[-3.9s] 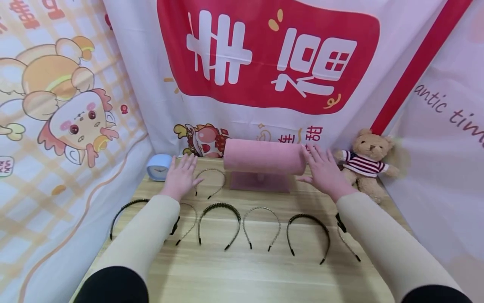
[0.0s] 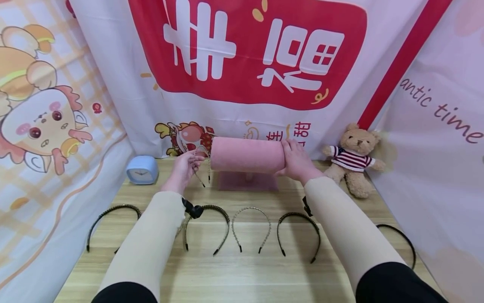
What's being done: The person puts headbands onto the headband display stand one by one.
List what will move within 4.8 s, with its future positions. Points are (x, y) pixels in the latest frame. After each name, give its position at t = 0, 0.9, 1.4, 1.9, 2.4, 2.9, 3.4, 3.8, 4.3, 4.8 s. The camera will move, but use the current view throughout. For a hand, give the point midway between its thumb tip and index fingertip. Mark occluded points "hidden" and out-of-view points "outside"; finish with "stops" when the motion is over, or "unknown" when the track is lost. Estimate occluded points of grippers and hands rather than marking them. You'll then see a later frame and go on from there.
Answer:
thin silver beaded headband: (199, 164) (198, 161) (201, 160) (202, 155) (211, 151) (218, 152) (224, 153) stops
left hand: (194, 152) (198, 152) (197, 149) (199, 141) (208, 136) (217, 135) (225, 138) (223, 139) (226, 141) (229, 149)

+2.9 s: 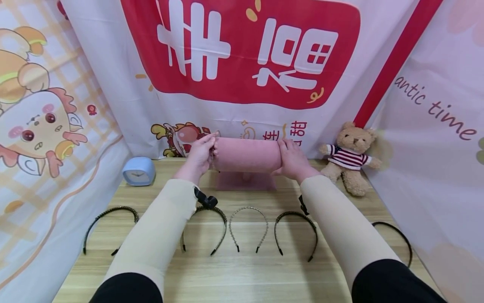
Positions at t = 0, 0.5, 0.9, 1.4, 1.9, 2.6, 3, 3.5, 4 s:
thin silver beaded headband: (214, 152) (220, 153) (220, 154) (221, 155) (223, 153) (232, 154) (234, 154) (247, 154) (256, 154)
left hand: (213, 135) (220, 138) (218, 139) (221, 141) (225, 149) (233, 148) (235, 149) (249, 148) (257, 149)

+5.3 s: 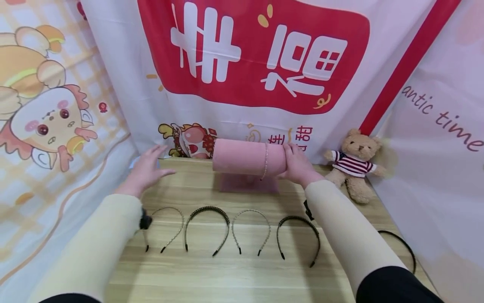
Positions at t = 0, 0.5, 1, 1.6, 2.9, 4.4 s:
dark braided headband: (123, 205) (123, 205) (123, 205) (124, 198) (169, 154) (198, 155)
left hand: (170, 158) (111, 202) (107, 212) (102, 207) (154, 162) (197, 143)

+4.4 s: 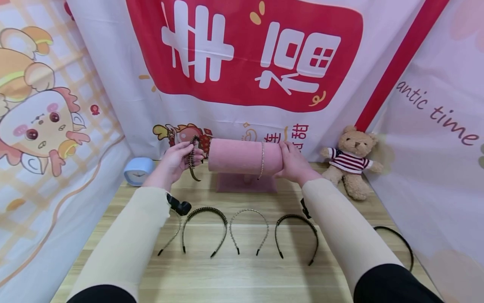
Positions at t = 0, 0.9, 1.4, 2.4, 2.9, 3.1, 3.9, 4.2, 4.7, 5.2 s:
dark braided headband: (192, 156) (212, 153) (217, 155) (222, 155) (222, 156) (226, 156) (252, 157) (256, 157) stops
left hand: (192, 143) (211, 139) (218, 143) (216, 143) (221, 147) (226, 148) (252, 149) (255, 149) (256, 149) (253, 141)

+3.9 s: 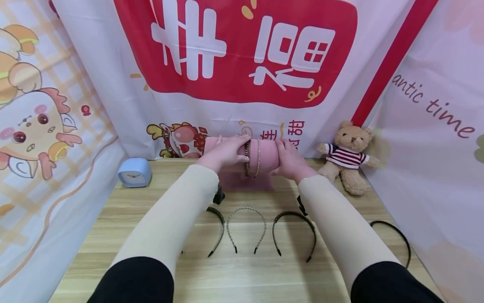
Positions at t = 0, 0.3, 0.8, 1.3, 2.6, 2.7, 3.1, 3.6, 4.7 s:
thin gold twisted headband: (171, 229) (171, 229) (171, 229) (171, 229) (171, 229) (171, 229) (159, 210) (158, 209) (161, 189)
left hand: (247, 147) (250, 147) (251, 147) (248, 139) (160, 199) (158, 204) (154, 209) (150, 207) (153, 189)

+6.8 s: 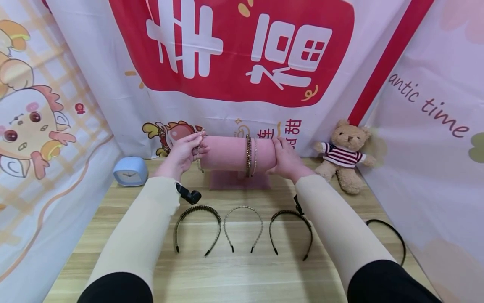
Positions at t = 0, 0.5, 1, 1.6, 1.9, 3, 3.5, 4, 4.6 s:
thin gold twisted headband: (200, 151) (203, 152) (206, 151) (207, 153) (206, 154) (211, 154) (226, 154) (240, 154) (240, 154)
left hand: (200, 134) (207, 135) (203, 138) (207, 145) (207, 151) (212, 150) (226, 150) (240, 151) (241, 150)

